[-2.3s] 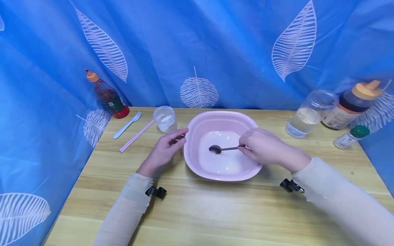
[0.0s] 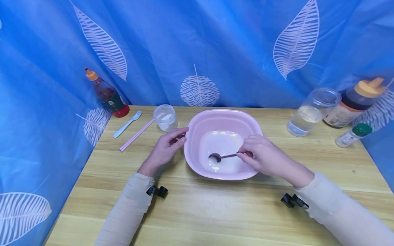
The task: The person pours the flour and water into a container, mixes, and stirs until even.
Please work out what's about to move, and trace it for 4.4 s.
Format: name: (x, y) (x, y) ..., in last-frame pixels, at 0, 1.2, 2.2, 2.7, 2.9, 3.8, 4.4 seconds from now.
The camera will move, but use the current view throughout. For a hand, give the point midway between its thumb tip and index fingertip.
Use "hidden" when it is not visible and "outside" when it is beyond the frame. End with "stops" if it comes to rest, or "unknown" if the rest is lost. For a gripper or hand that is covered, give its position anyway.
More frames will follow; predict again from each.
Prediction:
long-handled dark metal spoon: (230, 156) (249, 148) (251, 143) (230, 142) (246, 138) (237, 136) (232, 159)
right hand: (240, 156) (259, 151) (258, 145) (241, 144) (254, 141) (245, 139) (242, 156)

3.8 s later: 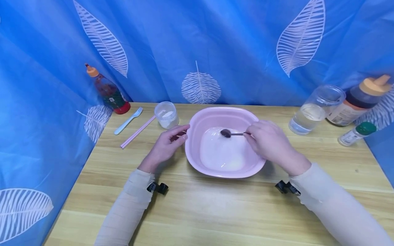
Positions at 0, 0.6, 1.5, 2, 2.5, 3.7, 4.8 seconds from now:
long-handled dark metal spoon: (239, 134) (233, 157) (251, 147) (240, 136) (226, 148) (232, 151) (227, 145)
right hand: (247, 137) (244, 154) (259, 146) (248, 138) (237, 149) (243, 150) (240, 145)

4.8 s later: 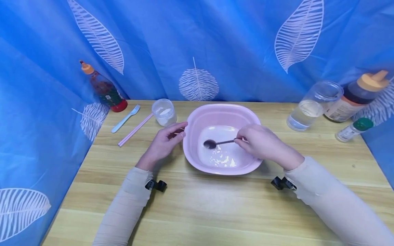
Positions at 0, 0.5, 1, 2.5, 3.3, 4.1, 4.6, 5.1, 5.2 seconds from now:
long-handled dark metal spoon: (225, 142) (251, 141) (226, 144) (234, 134) (231, 147) (233, 150) (245, 133) (227, 135) (235, 131)
right hand: (239, 143) (262, 143) (239, 145) (242, 134) (241, 144) (243, 144) (251, 133) (236, 135) (242, 132)

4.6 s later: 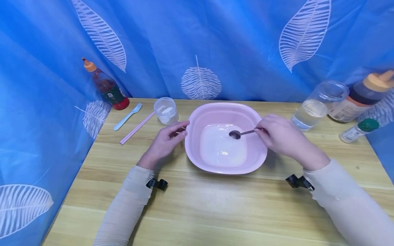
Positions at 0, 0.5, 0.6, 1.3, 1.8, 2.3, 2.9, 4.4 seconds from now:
long-handled dark metal spoon: (248, 133) (230, 134) (237, 130) (228, 138) (243, 146) (248, 128) (230, 129) (244, 145)
right hand: (254, 133) (239, 135) (245, 132) (238, 136) (252, 141) (255, 129) (238, 130) (255, 142)

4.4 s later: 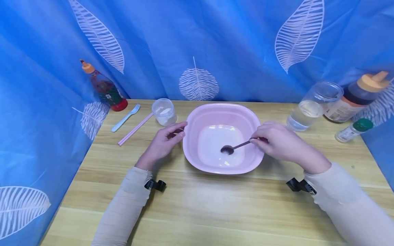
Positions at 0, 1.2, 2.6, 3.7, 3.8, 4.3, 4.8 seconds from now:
long-handled dark metal spoon: (241, 145) (229, 149) (246, 136) (228, 137) (224, 145) (245, 133) (229, 148)
right hand: (252, 142) (241, 148) (255, 139) (239, 142) (237, 147) (255, 137) (243, 149)

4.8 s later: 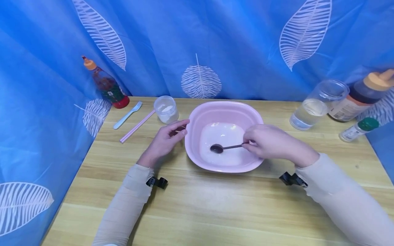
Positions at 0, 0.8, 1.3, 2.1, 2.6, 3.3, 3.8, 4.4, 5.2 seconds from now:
long-handled dark metal spoon: (232, 147) (228, 142) (236, 137) (245, 147) (245, 133) (244, 130) (233, 139) (249, 132) (259, 134)
right hand: (246, 147) (240, 144) (247, 142) (255, 146) (255, 137) (254, 135) (245, 140) (261, 136) (273, 141)

